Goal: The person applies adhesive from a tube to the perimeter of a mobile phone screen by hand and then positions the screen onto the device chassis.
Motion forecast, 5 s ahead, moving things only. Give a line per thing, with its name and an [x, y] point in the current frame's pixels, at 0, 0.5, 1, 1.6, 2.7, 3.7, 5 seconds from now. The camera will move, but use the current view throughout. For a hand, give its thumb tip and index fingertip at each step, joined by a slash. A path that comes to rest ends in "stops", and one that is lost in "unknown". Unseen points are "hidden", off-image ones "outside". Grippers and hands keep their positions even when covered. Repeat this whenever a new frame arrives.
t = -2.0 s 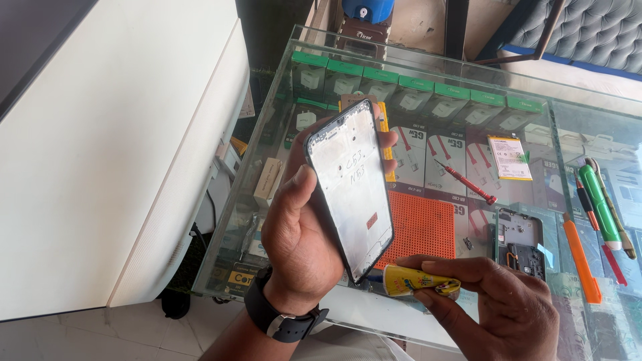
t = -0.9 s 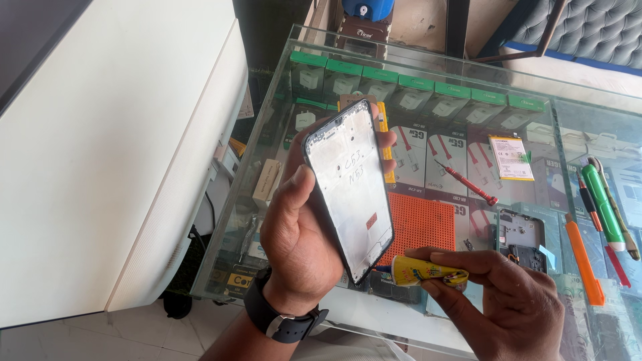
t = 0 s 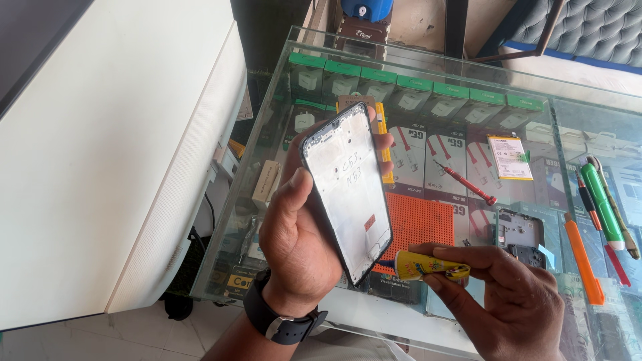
silver phone chassis frame with black rim: [348, 192] [346, 191] [345, 191] [343, 190] [342, 191] [340, 192] [358, 234]
yellow adhesive tube: [425, 267] [429, 261] [430, 258] [432, 254] [430, 253] [434, 246] [604, 242]
left hand: [298, 172]/[346, 116] [296, 171]/[340, 115] [295, 171]/[339, 116] [294, 173]/[338, 116] [293, 175]/[337, 118] [291, 175]/[336, 118] [304, 194]/[359, 151]
right hand: [435, 279]/[442, 252] [439, 273]/[445, 249] [439, 270]/[449, 243] [438, 266]/[446, 239] [439, 266]/[444, 241] [443, 258]/[449, 235] [567, 267]/[581, 258]

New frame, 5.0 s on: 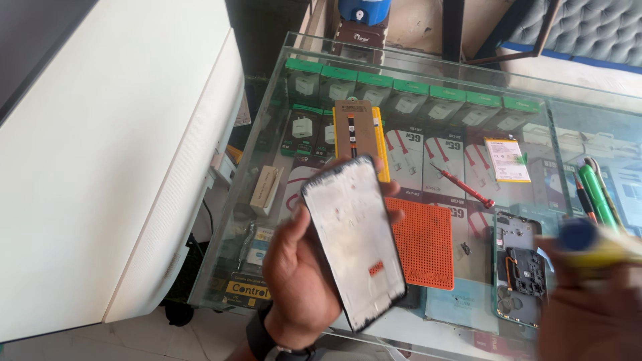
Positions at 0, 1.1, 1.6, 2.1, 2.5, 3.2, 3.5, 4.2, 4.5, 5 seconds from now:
silver phone chassis frame with black rim: [354, 243] [405, 280] [406, 281] [408, 281] [408, 282] [417, 281] [423, 283] [428, 275] stops
yellow adhesive tube: [600, 247] [484, 244] [484, 244] [489, 241] [490, 240] [495, 238] [495, 244] [488, 256] [484, 257] [480, 258]
left hand: [299, 204]/[354, 159] [345, 265]/[404, 194] [351, 270]/[405, 195] [352, 271]/[405, 193] [352, 273]/[407, 194] [366, 282]/[408, 202] [381, 293]/[397, 203] [400, 310]/[393, 205] [407, 304]/[391, 204] [400, 312]/[386, 206]
right hand: [564, 273]/[578, 263] [494, 261]/[513, 251] [496, 260]/[513, 250] [499, 258]/[516, 248] [501, 256]/[516, 247] [505, 253]/[521, 245] [505, 256]/[527, 252] [493, 271]/[525, 256] [489, 273]/[523, 257] [486, 275]/[521, 261]

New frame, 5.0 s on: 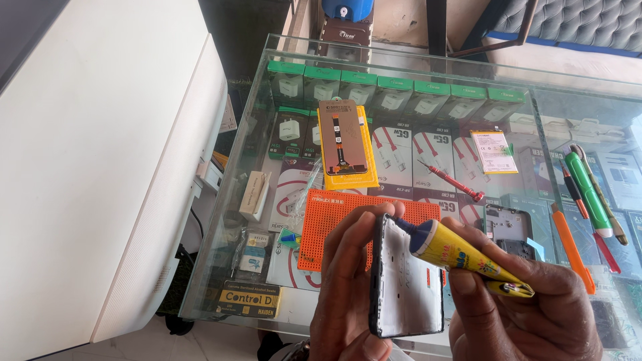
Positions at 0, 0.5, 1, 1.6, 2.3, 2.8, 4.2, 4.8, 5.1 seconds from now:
silver phone chassis frame with black rim: [407, 281] [406, 281] [402, 281] [400, 281] [399, 281] [398, 283] [393, 285] [391, 282] [388, 282]
left hand: [381, 322]/[367, 211] [378, 322]/[365, 212] [375, 322]/[359, 210] [371, 319]/[354, 208] [365, 321]/[352, 211] [368, 327]/[352, 212] [363, 330]/[340, 210] [359, 329]/[337, 209] [356, 331]/[334, 210]
right hand: [471, 274]/[505, 258] [471, 280]/[502, 262] [466, 275]/[495, 260] [468, 278]/[497, 264] [467, 277]/[494, 262] [470, 282]/[497, 270] [470, 282]/[496, 269] stops

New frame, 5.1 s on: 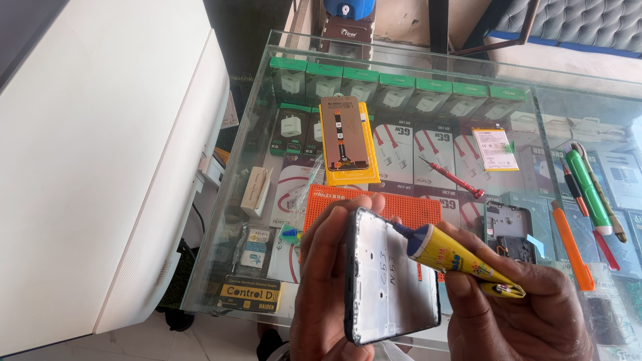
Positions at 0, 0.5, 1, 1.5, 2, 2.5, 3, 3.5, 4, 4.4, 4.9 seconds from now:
silver phone chassis frame with black rim: [391, 279] [388, 278] [386, 279] [383, 279] [381, 279] [377, 281] [372, 283] [369, 287] [362, 288] [359, 288] [354, 289]
left hand: [360, 327]/[337, 207] [354, 328]/[329, 205] [347, 328]/[324, 205] [347, 334]/[323, 206] [345, 332]/[317, 204] [342, 335]/[313, 208] [335, 332]/[308, 209] [333, 332]/[303, 213] [284, 281]/[298, 221] [281, 276]/[295, 218] [274, 279]/[283, 219]
right hand: [465, 279]/[494, 265] [466, 279]/[495, 268] [465, 278]/[494, 264] [466, 277]/[494, 265] [460, 277]/[490, 266] [458, 278]/[486, 267] [457, 280]/[488, 269] [458, 282]/[485, 271] [459, 280]/[486, 274] stops

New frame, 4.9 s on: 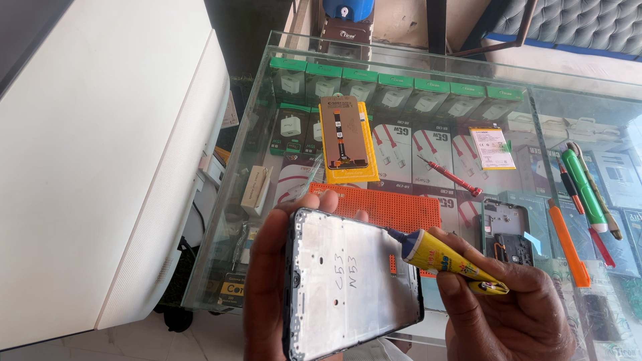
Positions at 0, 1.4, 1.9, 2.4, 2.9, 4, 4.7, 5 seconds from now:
silver phone chassis frame with black rim: [353, 284] [334, 286] [335, 288] [326, 290] [323, 290] [307, 293] [295, 296] [291, 295]
left hand: [274, 273]/[282, 215] [246, 262]/[252, 212] [250, 275]/[246, 220] [231, 271]/[237, 222] [229, 276]/[234, 224] [201, 282]/[213, 228] [184, 249]/[230, 218] [178, 264]/[222, 222]
right hand: [455, 280]/[482, 272] [451, 275]/[472, 269] [454, 280]/[479, 271] [450, 276]/[472, 272] [452, 279]/[473, 273] [449, 276]/[469, 270] stops

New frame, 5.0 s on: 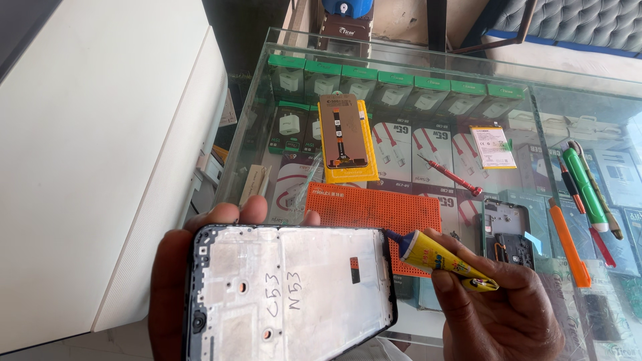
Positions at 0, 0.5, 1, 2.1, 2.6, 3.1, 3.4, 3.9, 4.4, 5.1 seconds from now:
silver phone chassis frame with black rim: [292, 294] [288, 296] [265, 289] [295, 253] [250, 237] [336, 236] [359, 228] stops
yellow adhesive tube: [441, 259] [442, 260] [545, 227] [576, 283] [587, 280] [579, 278] [578, 278] [587, 291] [588, 280] [447, 291]
small blue tube cap: hidden hidden hidden hidden [288, 225] [288, 225] [288, 225] [290, 229] [292, 233] [358, 291]
left hand: [178, 262]/[222, 220] [174, 278]/[210, 229] [129, 241]/[181, 199] [243, 208]/[293, 183] [190, 201]/[240, 166] [300, 193]/[345, 183] [322, 181]/[351, 176] [271, 179]/[303, 178] [293, 240]/[290, 227] [361, 295]/[358, 284]
right hand: [447, 273]/[468, 270] [448, 273]/[469, 270] [546, 252]/[565, 252] [592, 281]/[601, 287] [594, 275]/[597, 289] [577, 276]/[604, 281] [577, 279]/[604, 283] [580, 282]/[600, 279] [588, 287]/[587, 271] [456, 300]/[457, 271]

